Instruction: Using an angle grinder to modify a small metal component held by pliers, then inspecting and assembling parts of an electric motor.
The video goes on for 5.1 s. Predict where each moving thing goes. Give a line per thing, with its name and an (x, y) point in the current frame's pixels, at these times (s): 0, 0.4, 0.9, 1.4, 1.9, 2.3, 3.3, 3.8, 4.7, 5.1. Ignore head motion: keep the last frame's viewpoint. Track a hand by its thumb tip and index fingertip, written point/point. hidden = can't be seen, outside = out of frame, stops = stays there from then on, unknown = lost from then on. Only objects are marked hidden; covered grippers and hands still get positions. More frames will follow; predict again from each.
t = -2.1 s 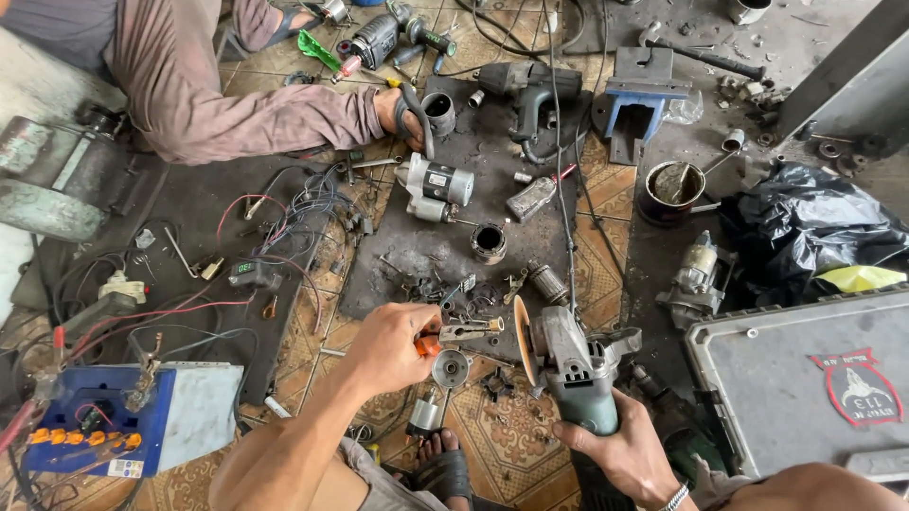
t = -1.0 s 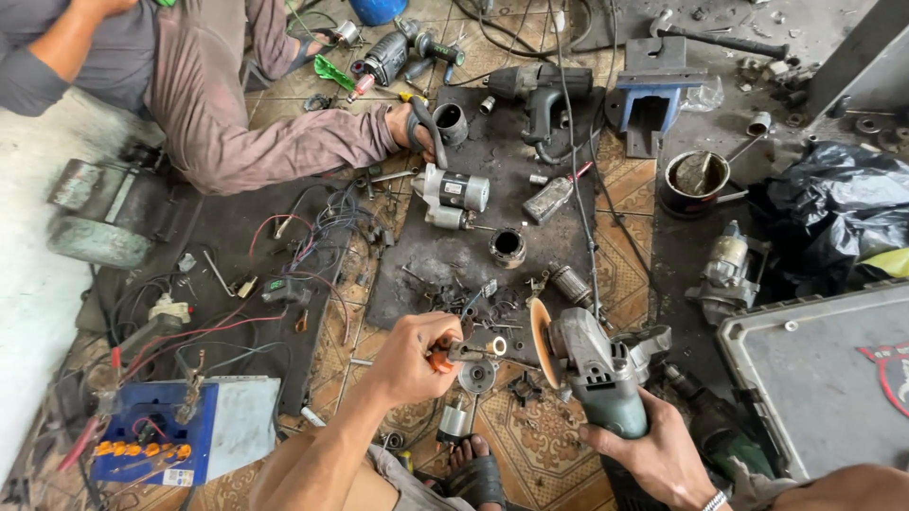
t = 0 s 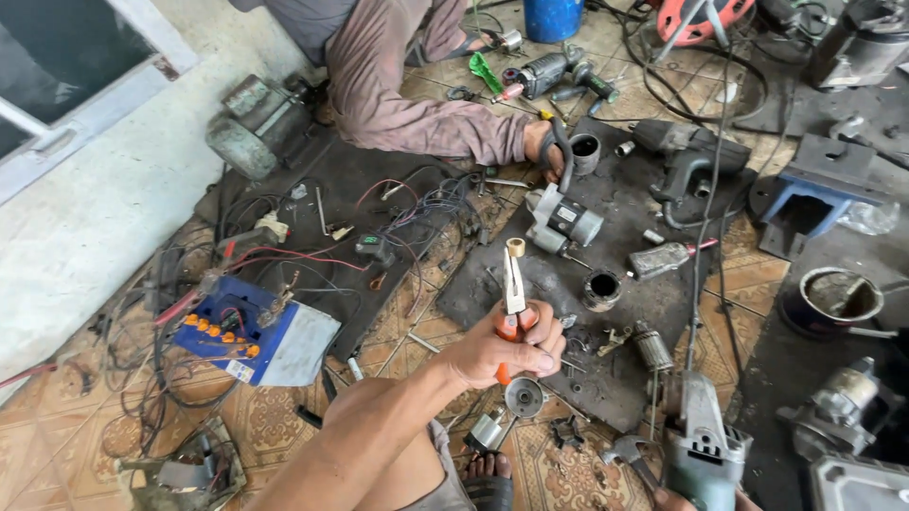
green angle grinder: (703, 476) (704, 480) (690, 473) (685, 469) (700, 479) (761, 465) (778, 488) (799, 340) (740, 292) (723, 306)
orange-handled pliers: (514, 309) (562, 362) (571, 373) (571, 371) (555, 380) outside outside (428, 354) (442, 372) (464, 361)
small brass bushing: (516, 247) (625, 360) (640, 383) (639, 380) (618, 366) (598, 483) (581, 436) (412, 287) (426, 317) (461, 306)
left hand: (548, 365)/(522, 343) (546, 364)/(544, 365) (542, 371)/(548, 372) (540, 370)/(548, 367) (540, 389)/(543, 396) outside outside (470, 382)/(453, 377) (485, 397)/(463, 392) (504, 393)/(489, 378)
right hand: (659, 508)/(677, 476) (664, 507)/(674, 486) (657, 507)/(666, 483) (657, 504)/(664, 482) (667, 489)/(678, 474) (741, 449)/(734, 444) (781, 468)/(779, 448) (823, 356)/(792, 349) (735, 318)/(739, 316) (721, 334)/(727, 339)

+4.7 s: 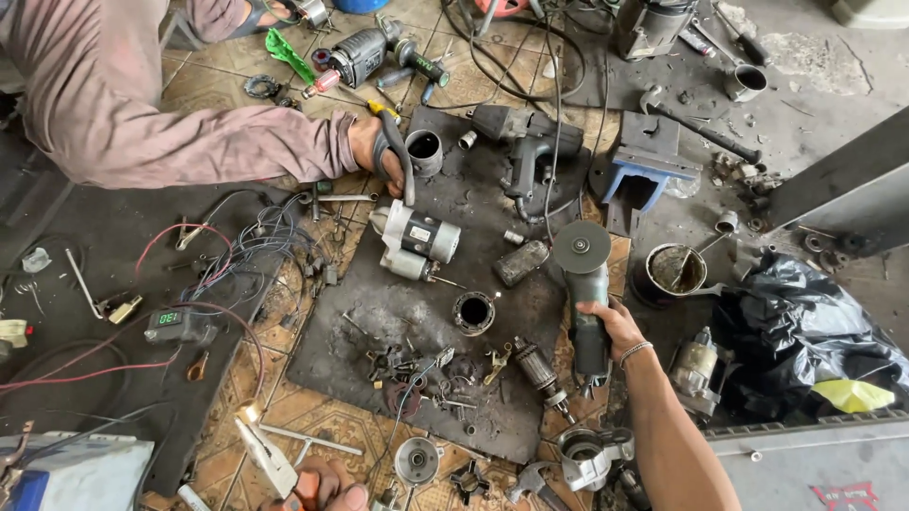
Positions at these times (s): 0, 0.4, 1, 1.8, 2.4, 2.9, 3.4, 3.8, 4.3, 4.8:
green angle grinder: (588, 298) (579, 313) (585, 342) (594, 337) stops
orange-handled pliers: (288, 480) (308, 475) outside outside outside outside outside outside outside outside
small brass bushing: (249, 414) (287, 399) outside outside (547, 487) outside outside outside outside outside
left hand: (353, 487)/(322, 494) (369, 495)/(345, 485) outside outside outside outside outside outside outside outside
right hand: (585, 307)/(587, 298) (576, 322)/(581, 322) (586, 347)/(604, 344) (598, 376)/(625, 364) outside outside outside outside outside outside

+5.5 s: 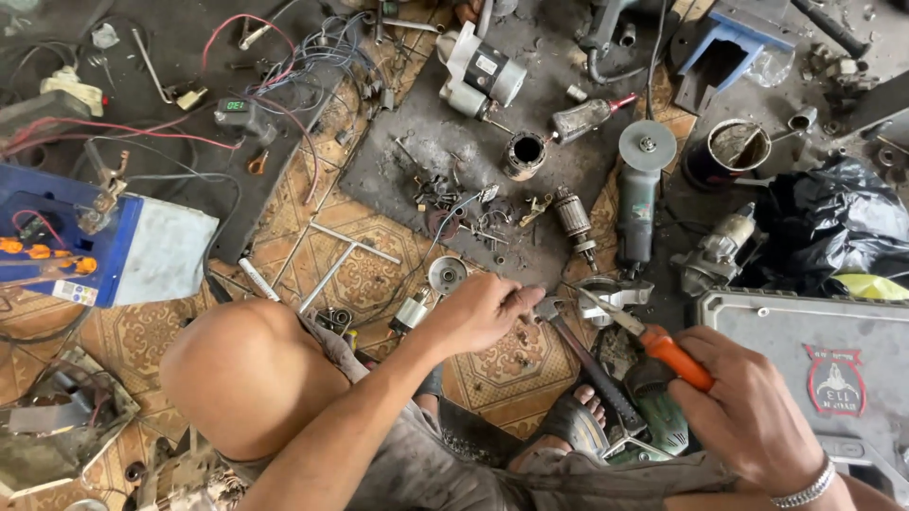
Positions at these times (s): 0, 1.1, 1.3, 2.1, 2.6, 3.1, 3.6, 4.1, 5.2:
orange-handled pliers: (648, 335) (532, 342) (514, 350) stops
small brass bushing: hidden hidden hidden (527, 303) (521, 322) (581, 309) (750, 285) (801, 310) (617, 384)
motor armature with pinion gear: (574, 221) (574, 221) (574, 221) (574, 221) (574, 221) (574, 221) (574, 221) (583, 234) (524, 402)
left hand: (537, 297)/(526, 325) (518, 303)/(514, 316) (531, 295)/(524, 302) (507, 322)/(516, 301) (500, 320)/(511, 315) (395, 308)/(383, 282) (539, 367)/(513, 357) (562, 238)/(588, 223) (498, 434)/(515, 383)
right hand: (683, 392)/(664, 367) (535, 370)/(543, 348) (533, 342)/(547, 283) (527, 325)/(536, 302) (538, 353)/(533, 305) (577, 335)/(580, 296) (743, 308)/(765, 268) (796, 329)/(816, 304) (624, 407)/(610, 378)

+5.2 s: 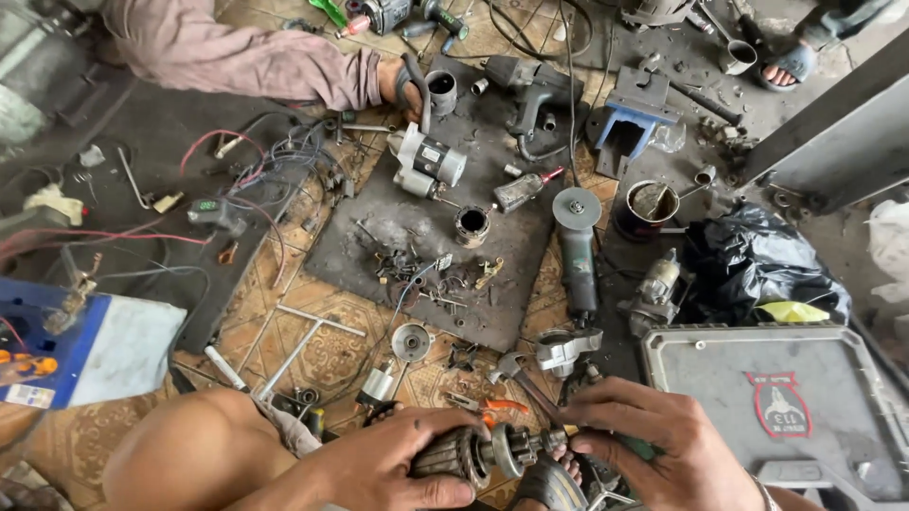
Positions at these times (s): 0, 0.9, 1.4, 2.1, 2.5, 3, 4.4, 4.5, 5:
small brass bushing: (571, 430) (554, 437) (551, 435) (545, 443) (538, 428) (543, 468) stops
motor armature with pinion gear: (476, 454) (462, 447) (471, 442) (480, 437) (472, 432) (468, 469) (459, 468) (455, 473) (462, 463)
left hand: (461, 496)/(479, 443) (466, 488)/(474, 410) (461, 491)/(472, 420) (459, 488)/(478, 425) (458, 476)/(473, 413) (445, 481)/(469, 452) (434, 480)/(454, 449) (431, 474)/(448, 453) (452, 501)/(446, 455)
right hand: (581, 452)/(563, 425) (556, 408)/(565, 451) (542, 447)/(555, 440) (586, 452)/(585, 383) (537, 446)/(552, 445) (524, 476)/(543, 460) (565, 477)/(533, 442) (569, 484)/(536, 446) (554, 482)/(535, 446)

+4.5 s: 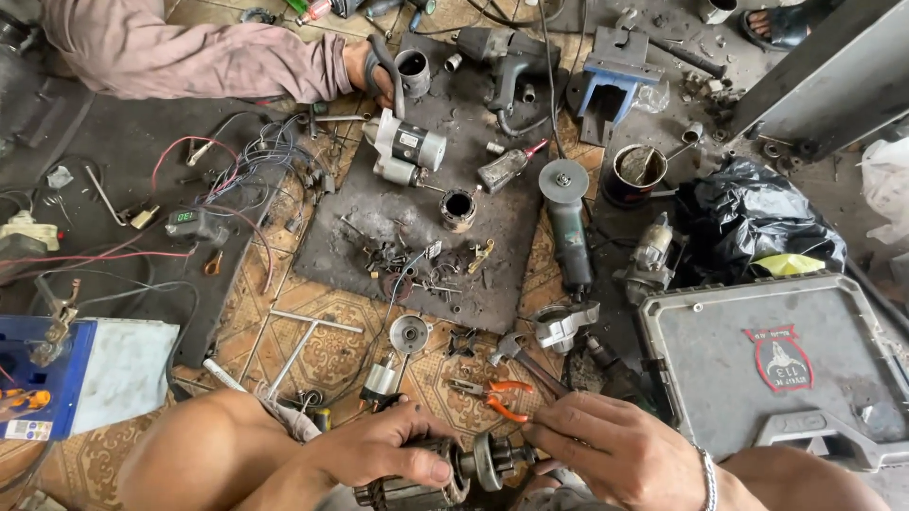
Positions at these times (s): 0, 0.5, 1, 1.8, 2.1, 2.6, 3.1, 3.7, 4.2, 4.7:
small brass bushing: (540, 447) (540, 450) (540, 452) (543, 446) (543, 443) hidden hidden (571, 417) (583, 442) hidden
motor armature with pinion gear: (454, 468) (460, 461) (463, 461) (455, 469) (456, 466) (462, 455) (447, 452) (465, 456) (457, 438) (444, 447)
left hand: (432, 470)/(449, 445) (454, 496)/(446, 448) (458, 498)/(450, 452) (451, 490)/(450, 484) (451, 487)/(451, 477) (460, 500)/(458, 444) (440, 473)/(440, 474) (454, 485)/(474, 451) (450, 472)/(458, 446) (426, 455)/(451, 446)
right hand: (570, 469)/(533, 434) (557, 465)/(534, 431) (537, 434)/(561, 452) (549, 463)/(544, 439) (549, 456)/(537, 438) (552, 443)/(561, 431) (591, 445)/(590, 430) (576, 434)/(551, 406) (592, 462)/(590, 448) (600, 468)/(596, 437)

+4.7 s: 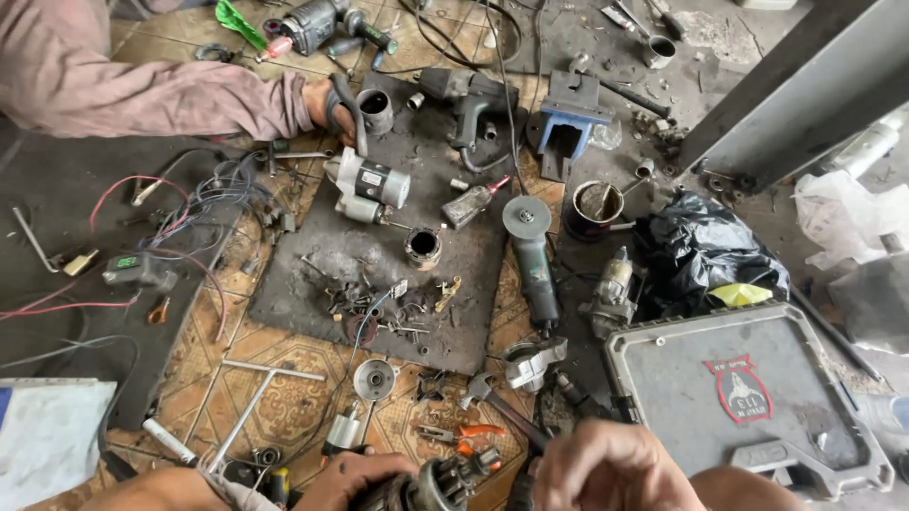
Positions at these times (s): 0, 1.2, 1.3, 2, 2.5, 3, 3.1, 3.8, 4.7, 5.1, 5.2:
small brass bushing: hidden (543, 459) (540, 462) (523, 473) (528, 474) (528, 478) (528, 477) (531, 472) (527, 487) stops
motor armature with pinion gear: (419, 491) (442, 493) (441, 495) (441, 500) (445, 501) (445, 502) (447, 505) (445, 500) (448, 507) stops
left hand: (400, 502)/(426, 490) outside/(441, 478) outside/(442, 480) outside/(435, 478) outside/(439, 497) outside/(442, 489) outside/(442, 489) outside/(444, 492) outside/(445, 485) outside outside
right hand: (570, 507)/(565, 475) (539, 485)/(539, 461) (538, 486)/(533, 462) (526, 496)/(526, 462) (535, 496)/(528, 469) (525, 502)/(521, 475) (520, 471)/outside (532, 500)/(522, 467) outside/(524, 489) (532, 508)/(529, 479) (525, 504)/(529, 497)

